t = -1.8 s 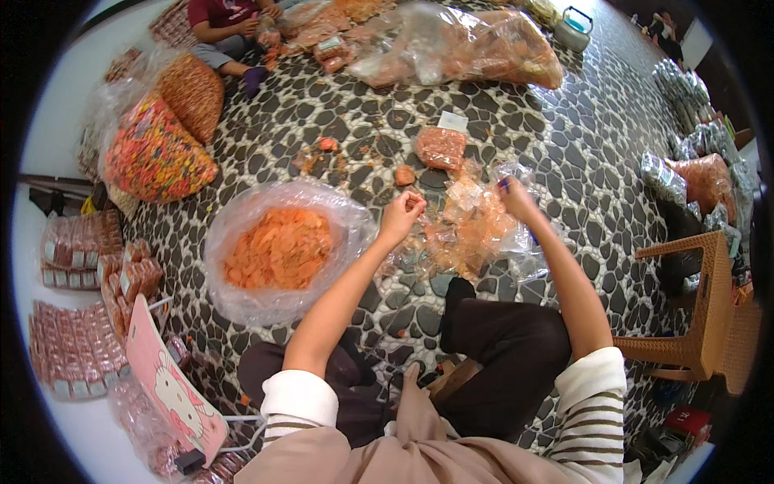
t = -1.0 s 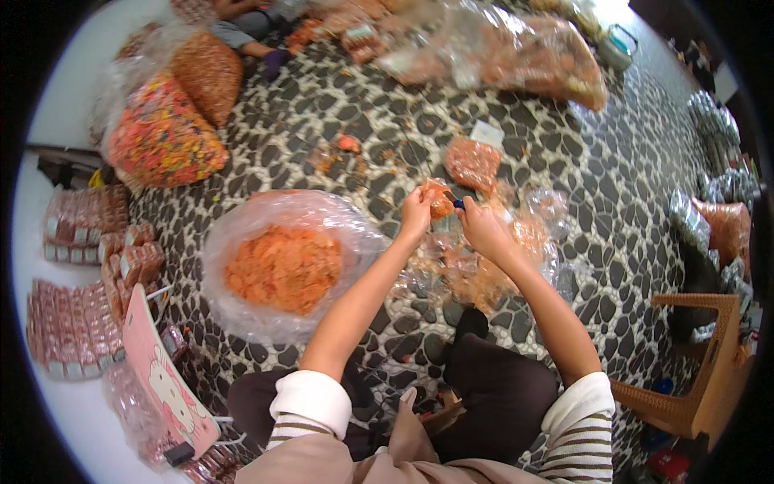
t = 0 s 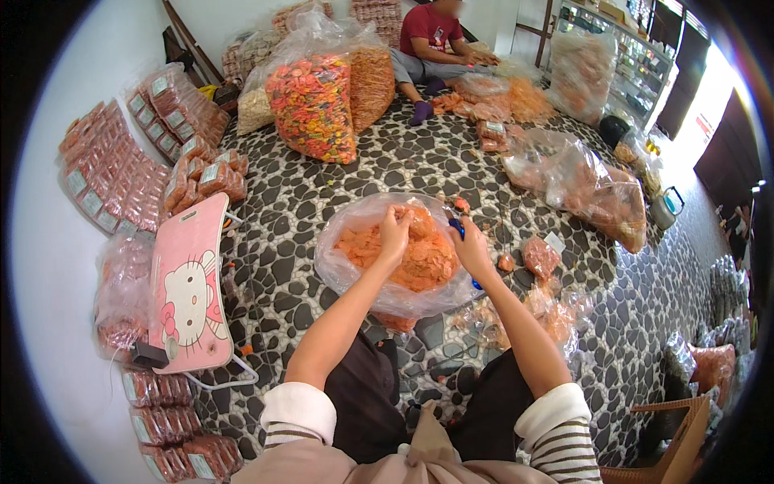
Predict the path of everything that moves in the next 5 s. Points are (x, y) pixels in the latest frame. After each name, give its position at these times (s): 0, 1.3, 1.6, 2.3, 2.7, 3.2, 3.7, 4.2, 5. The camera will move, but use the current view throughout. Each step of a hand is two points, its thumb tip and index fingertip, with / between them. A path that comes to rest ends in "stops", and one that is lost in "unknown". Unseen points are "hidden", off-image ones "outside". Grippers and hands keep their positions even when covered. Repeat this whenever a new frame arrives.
blue utility knife: (463, 242) (452, 235) (449, 251) (451, 241) (455, 262) (452, 253) (460, 266) (455, 240) (453, 252)
small clear packet of orange crackers: (416, 221) (432, 241) (429, 239) (419, 236) (422, 239) (420, 235) (433, 241) (426, 232) (428, 223)
left hand: (411, 210)/(407, 214) (432, 227)/(430, 228) (423, 225)/(420, 229) (415, 219)/(427, 226) (415, 229)/(413, 234) (409, 220)/(403, 223) (427, 230)/(420, 219) (420, 228)/(413, 216) (422, 229)/(417, 223)
right hand: (448, 232)/(456, 225) (442, 229)/(446, 225) (434, 237)/(437, 232) (437, 232)/(441, 230) (439, 241)/(437, 245) (438, 230)/(435, 232) (444, 244)/(444, 245) (442, 242)/(443, 246) (436, 230)/(437, 232)

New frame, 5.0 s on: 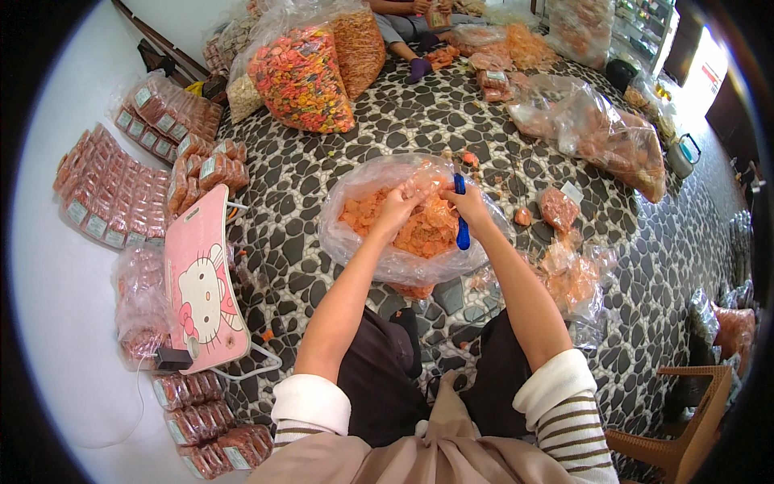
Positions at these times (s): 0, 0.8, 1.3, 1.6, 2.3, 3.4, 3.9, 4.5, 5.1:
blue utility knife: (462, 212) (456, 215) (483, 215) (594, 261) (546, 269) (449, 181) (458, 226) (478, 203) (474, 191)
small clear packet of orange crackers: (432, 183) (429, 198) (451, 204) (572, 249) hidden hidden hidden hidden hidden
small clear packet of orange crackers: (522, 217) (522, 217) (522, 217) (522, 217) (519, 217) (426, 184) (419, 181) (445, 198) (449, 206)
left hand: (426, 190)/(420, 185) (426, 193)/(417, 192) (449, 201)/(442, 198) (523, 243)/(522, 238) (521, 226)/(521, 216) (426, 170)/(423, 173) (413, 165)/(413, 168) (444, 187)/(440, 176) (435, 213)/(442, 200)
right hand: (441, 189)/(443, 191) (433, 190)/(438, 196) (464, 202)/(470, 199) (582, 249)/(588, 245) (541, 254)/(541, 253) (446, 186)/(457, 186) (441, 212)/(445, 210) (456, 191)/(461, 192) (464, 193)/(469, 192)

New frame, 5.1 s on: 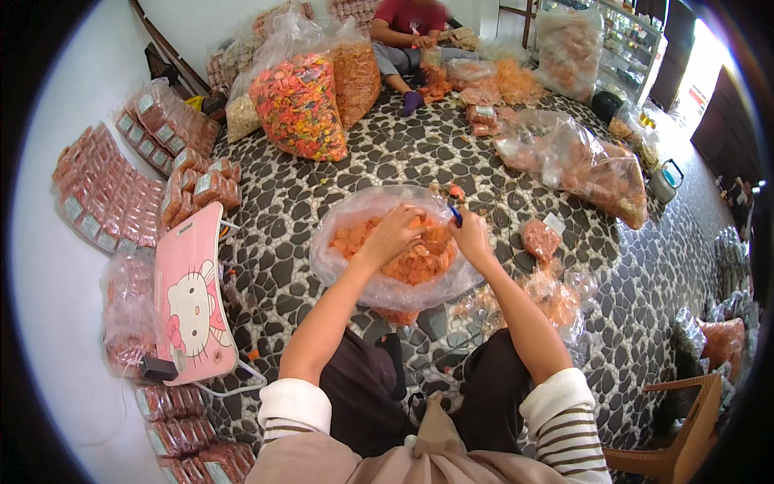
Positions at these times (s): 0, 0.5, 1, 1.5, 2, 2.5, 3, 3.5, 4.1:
blue utility knife: (460, 223) (463, 245) (455, 238) (452, 243) (476, 252) (596, 310) (554, 323) (548, 266) (556, 260)
small clear packet of orange crackers: (435, 236) (433, 241) (421, 230) (424, 234) (441, 248) (581, 284) hidden hidden hidden
left hand: (423, 242)/(429, 230) (420, 243)/(416, 237) (410, 225)/(411, 227) (415, 221)/(409, 215) (438, 236)/(434, 230) (509, 282)/(509, 278) (523, 298)/(522, 294) (523, 239)/(516, 228) (531, 220)/(525, 221)
right hand: (450, 224)/(455, 223) (444, 232)/(448, 232) (435, 226)/(440, 226) (436, 222)/(438, 226) (457, 241)/(460, 241) (587, 289)/(598, 285) (550, 302)/(548, 303) (549, 255)/(546, 254) (558, 249)/(555, 246)

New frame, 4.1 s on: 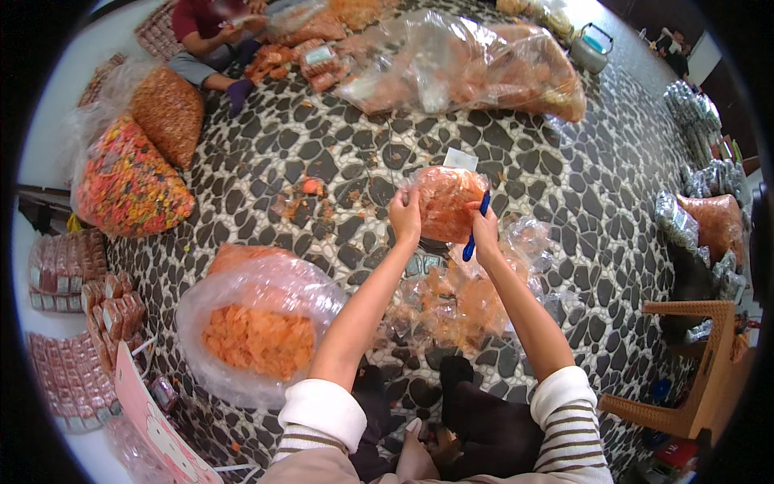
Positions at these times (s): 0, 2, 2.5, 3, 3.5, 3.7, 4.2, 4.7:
blue utility knife: (476, 225) (430, 380) (458, 323) (481, 277) (450, 322) (474, 309) (476, 322) (485, 324)
large clear pack of orange cracker packets: (446, 203) (405, 317) (419, 347) (445, 353) (394, 344) (412, 336) (417, 338) (424, 339)
left hand: (416, 189)/(410, 190) (394, 272)/(393, 269) (409, 281)/(411, 276) (429, 310)/(416, 288) (357, 267)/(362, 274) (356, 263)/(365, 271) (380, 268)/(379, 254) (414, 294)/(394, 264)
right hand: (473, 209)/(468, 207) (410, 367)/(420, 370) (420, 314)/(447, 301) (475, 292)/(481, 281) (426, 321)/(443, 312) (450, 299)/(459, 295) (457, 313)/(463, 304) (468, 311)/(478, 296)

